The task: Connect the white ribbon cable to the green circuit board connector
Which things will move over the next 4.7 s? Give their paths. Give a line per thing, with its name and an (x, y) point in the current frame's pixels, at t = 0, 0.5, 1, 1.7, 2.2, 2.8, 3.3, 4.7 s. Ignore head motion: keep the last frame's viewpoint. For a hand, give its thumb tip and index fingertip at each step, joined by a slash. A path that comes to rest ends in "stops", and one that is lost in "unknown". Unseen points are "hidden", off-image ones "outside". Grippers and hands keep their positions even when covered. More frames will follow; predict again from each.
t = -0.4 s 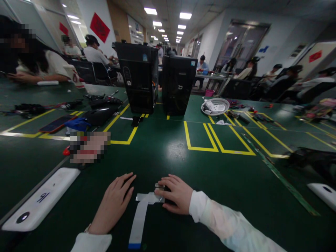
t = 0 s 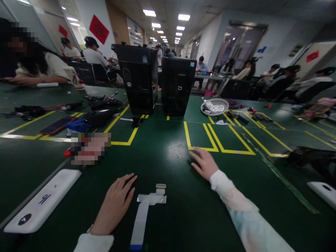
long green circuit board: (273, 169) (273, 169) (270, 170) (265, 168) (251, 164) (215, 158) (173, 156) (156, 160)
left hand: (133, 190)/(136, 177) (134, 190)/(136, 176) (133, 190)/(135, 177) (133, 190)/(135, 177) (133, 190)/(136, 177) (133, 191)/(136, 177) (133, 190)/(136, 176) (140, 194)/(146, 181)
right hand: (193, 163)/(190, 153) (255, 159)/(260, 158) (248, 160)/(253, 158) (247, 159)/(257, 156) (260, 163)/(266, 162) (233, 164)/(236, 157) (198, 167)/(197, 159) (177, 176)/(173, 166)

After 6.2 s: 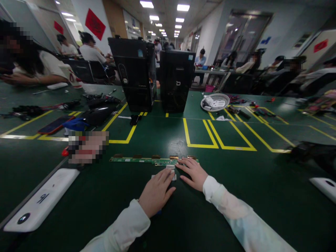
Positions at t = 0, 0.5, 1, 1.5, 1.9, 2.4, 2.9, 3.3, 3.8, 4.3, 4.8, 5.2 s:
white ribbon cable: (159, 183) (159, 182) (158, 184) (158, 184) (158, 184) (159, 185) (199, 196) (230, 200) (242, 193) (254, 178) (256, 159) (254, 162)
long green circuit board: (155, 161) (155, 160) (155, 161) (156, 161) (154, 162) (154, 162) (194, 171) (233, 179) (253, 180) (273, 181) (276, 165) (277, 167)
left hand: (174, 187)/(175, 173) (174, 186)/(175, 172) (156, 173)/(159, 166) (128, 188)/(132, 175) (129, 186)/(133, 173) stops
right hand: (181, 176)/(176, 166) (181, 177)/(176, 165) (181, 176)/(175, 165) (181, 176)/(176, 165) (177, 178)/(170, 169) (173, 182)/(168, 170) (214, 195)/(207, 181) (247, 210)/(243, 191) (263, 208)/(261, 193) (264, 194)/(271, 190) (267, 167)/(273, 168) (266, 165)/(271, 169)

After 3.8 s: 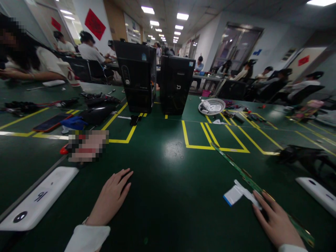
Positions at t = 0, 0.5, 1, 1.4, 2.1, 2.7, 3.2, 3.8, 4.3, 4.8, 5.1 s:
white ribbon cable: (237, 192) (247, 178) (249, 160) (247, 163) (204, 149) (145, 206) stops
long green circuit board: (247, 178) (264, 179) (267, 164) (268, 166) (268, 166) (268, 166) (268, 166) (268, 166) (258, 166) (245, 175) (243, 174)
right hand: (255, 205)/(253, 192) (256, 192)/(263, 189) (259, 167)/(264, 169) (258, 165)/(262, 170) (213, 153)/(214, 149) (161, 203)/(155, 185) (174, 186)/(169, 171) (260, 165)/(268, 169) (253, 171)/(258, 170) (270, 192)/(264, 185) (273, 197)/(282, 192)

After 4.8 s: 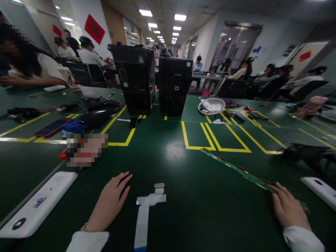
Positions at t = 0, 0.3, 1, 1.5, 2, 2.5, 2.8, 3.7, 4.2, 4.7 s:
white ribbon cable: (143, 212) (143, 212) (143, 212) (143, 212) (143, 212) (143, 212) (143, 212) (143, 212) (143, 212) (149, 206)
long green circuit board: (247, 176) (245, 175) (235, 177) (195, 171) (164, 168) stops
left hand: (128, 189)/(130, 176) (128, 189)/(131, 176) (127, 189)/(130, 176) (125, 186)/(125, 175) (120, 184)/(116, 174) (118, 183)/(112, 174) (118, 183)/(112, 174) (117, 183)/(113, 174) (147, 207)/(153, 191) (163, 208)/(169, 189)
right hand: (274, 194)/(268, 186) (278, 198)/(287, 193) (269, 189)/(270, 181) (228, 179)/(229, 169) (197, 174)/(198, 164) (197, 176)/(199, 165) (197, 176)/(199, 165) (187, 175)/(182, 164) (187, 178)/(181, 166) (193, 183)/(187, 171)

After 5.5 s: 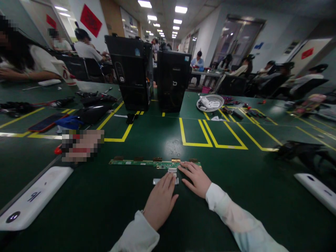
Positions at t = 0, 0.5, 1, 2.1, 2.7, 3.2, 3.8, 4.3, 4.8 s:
white ribbon cable: (162, 188) (161, 188) (162, 186) (161, 190) (170, 192) (234, 202) (254, 189) (254, 168) (254, 172)
long green circuit board: (155, 164) (155, 164) (156, 163) (155, 163) (160, 166) (231, 178) (269, 187) (277, 176) (274, 174)
left hand: (175, 194)/(176, 178) (175, 192)/(178, 177) (177, 191)/(178, 175) (125, 192)/(127, 177) (127, 188)/(129, 174) stops
right hand: (183, 179)/(178, 168) (183, 179)/(177, 168) (183, 180)/(177, 168) (183, 179)/(177, 169) (184, 188)/(177, 176) (247, 207)/(242, 193) (268, 206)/(272, 200) (264, 180)/(270, 179) (264, 178)/(268, 178)

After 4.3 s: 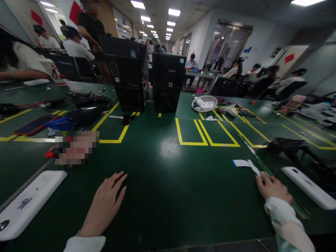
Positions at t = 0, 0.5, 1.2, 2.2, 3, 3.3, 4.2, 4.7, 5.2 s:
white ribbon cable: (247, 164) (246, 167) (186, 155) (139, 202) (138, 205) stops
long green circuit board: (266, 169) (264, 168) (264, 168) (264, 168) (264, 168) (264, 168) (254, 174) (252, 172) (221, 161)
right hand: (256, 174)/(261, 173) (255, 173)/(259, 173) (196, 155)/(194, 150) (159, 200)/(150, 182) (180, 170)/(179, 155) (237, 155)/(250, 155) (251, 179)/(255, 175) (263, 185)/(272, 182) (237, 173)/(238, 165)

